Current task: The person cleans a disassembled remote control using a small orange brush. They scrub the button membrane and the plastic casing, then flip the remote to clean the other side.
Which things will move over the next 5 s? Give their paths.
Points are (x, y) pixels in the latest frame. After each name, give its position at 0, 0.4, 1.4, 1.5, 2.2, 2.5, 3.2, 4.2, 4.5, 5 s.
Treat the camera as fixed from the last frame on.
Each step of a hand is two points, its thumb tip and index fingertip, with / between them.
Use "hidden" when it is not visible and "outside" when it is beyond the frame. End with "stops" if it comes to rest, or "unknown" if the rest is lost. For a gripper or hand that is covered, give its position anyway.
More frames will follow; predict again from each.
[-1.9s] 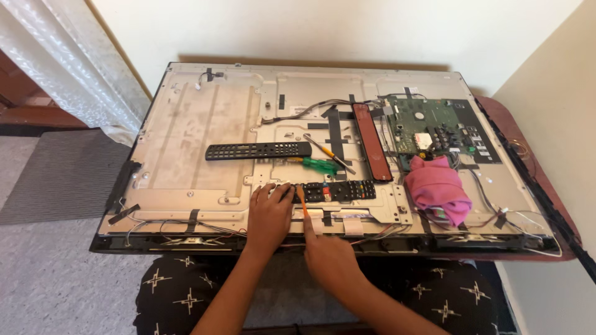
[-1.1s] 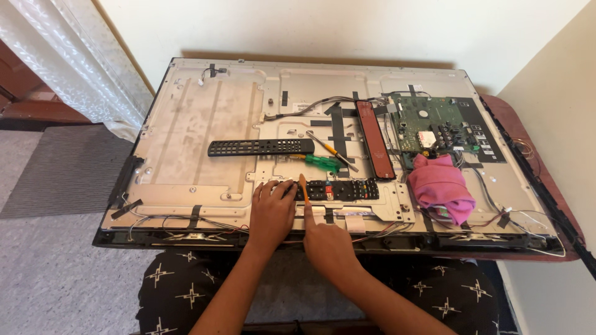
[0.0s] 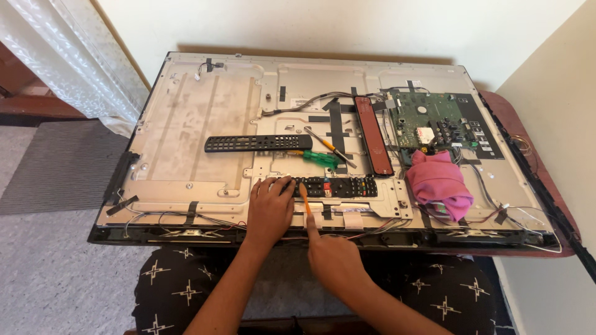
orange toothbrush: (306, 205) (313, 201) (312, 198) (311, 189) (332, 190) (336, 192) (346, 181) (340, 183) (346, 183) (348, 183)
right hand: (315, 247)/(314, 216) (319, 240)/(319, 211) (317, 237)/(316, 207) (315, 225)/(314, 195) (344, 223)/(338, 195) (360, 210)/(345, 194) (373, 188)/(357, 179) (359, 186)/(353, 181) (365, 184)/(359, 179) (365, 188)/(359, 180)

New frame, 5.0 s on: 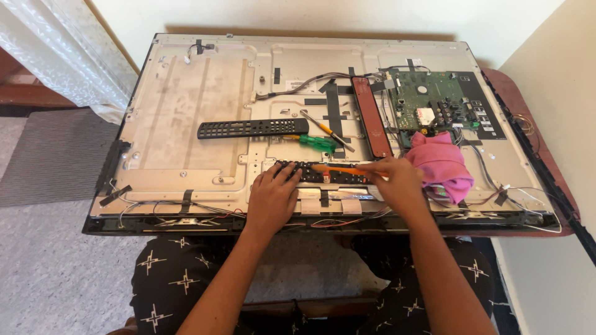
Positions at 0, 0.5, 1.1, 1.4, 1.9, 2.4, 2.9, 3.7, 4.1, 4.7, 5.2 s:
orange toothbrush: (346, 170) (338, 170) (339, 176) (334, 177) (346, 179) (357, 169) (342, 182) (320, 183) (322, 174) (325, 191) (324, 187)
left hand: (296, 190)/(298, 170) (295, 190)/(298, 170) (295, 189)/(297, 171) (295, 190)/(298, 170) (293, 191)/(298, 168) (298, 195)/(309, 177) (299, 198)/(310, 174) (307, 202)/(308, 177) stops
right hand: (364, 175)/(358, 167) (360, 175)/(353, 166) (358, 179)/(353, 172) (355, 184)/(348, 176) (364, 185)/(357, 176) (376, 175)/(373, 165) (355, 200)/(349, 183) (330, 217)/(328, 184) (330, 205)/(329, 176) (334, 221)/(332, 193) (333, 219)/(331, 191)

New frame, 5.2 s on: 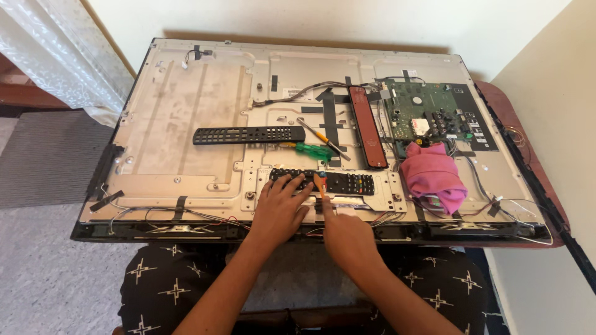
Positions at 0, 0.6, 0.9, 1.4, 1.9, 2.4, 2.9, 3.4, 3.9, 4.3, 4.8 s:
orange toothbrush: (323, 195) (322, 182) (339, 195) (333, 190) (332, 182) (333, 184) (343, 187) (348, 188) (366, 190) (368, 186) (374, 188)
right hand: (332, 227)/(330, 198) (329, 212)/(329, 186) (349, 223)/(342, 195) (339, 215)/(337, 190) (338, 208)/(337, 185) (341, 212)/(338, 186) (351, 213)/(346, 190) (359, 214)/(351, 191) (389, 202)/(383, 194) (386, 192)/(387, 187) (389, 192)/(391, 186)

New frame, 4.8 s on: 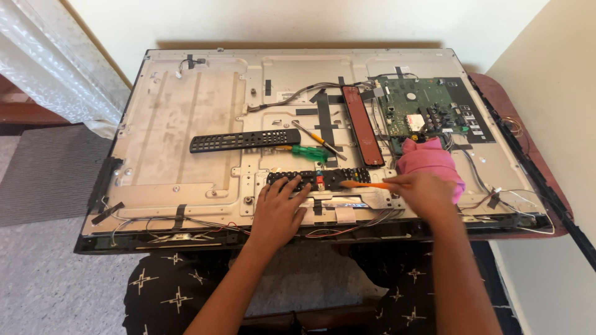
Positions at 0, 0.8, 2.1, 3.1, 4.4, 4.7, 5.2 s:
orange toothbrush: (372, 185) (348, 182) (363, 177) (362, 186) (355, 201) (353, 195) (355, 196)
left hand: (304, 209)/(308, 184) (305, 209)/(308, 185) (304, 208)/(308, 184) (320, 208)/(321, 182) (349, 211)/(334, 181) stops
right hand: (388, 189)/(390, 183) (367, 184)/(368, 179) (382, 186)/(379, 177) (379, 202)/(374, 189) (363, 222)/(355, 202) (359, 214)/(353, 193) (362, 218)/(356, 197)

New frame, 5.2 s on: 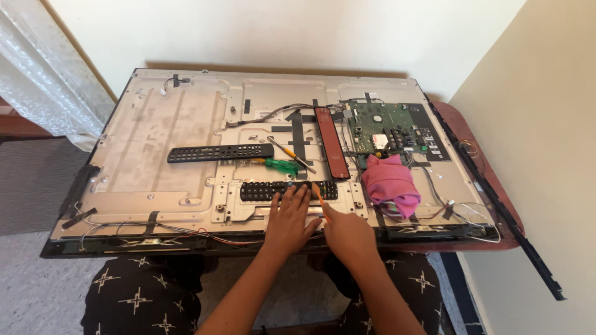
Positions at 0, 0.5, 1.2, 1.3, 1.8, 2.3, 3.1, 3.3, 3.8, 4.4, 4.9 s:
orange toothbrush: (323, 204) (330, 209) (322, 195) (326, 200) (334, 204) (334, 209) (330, 198) (337, 209) (332, 206) (327, 198) (339, 202)
left hand: (319, 218)/(307, 189) (320, 218)/(310, 189) (319, 218)/(310, 190) (319, 217)/(310, 189) (320, 218)/(316, 189) (322, 218)/(319, 191) stops
right hand: (329, 225)/(324, 205) (337, 228)/(330, 208) (327, 213)/(323, 196) (332, 218)/(326, 202) (336, 222)/(336, 203) (340, 229)/(337, 208) (333, 218)/(332, 197) (343, 229)/(342, 210) (335, 227)/(334, 203) (329, 217)/(330, 194) (340, 224)/(343, 202)

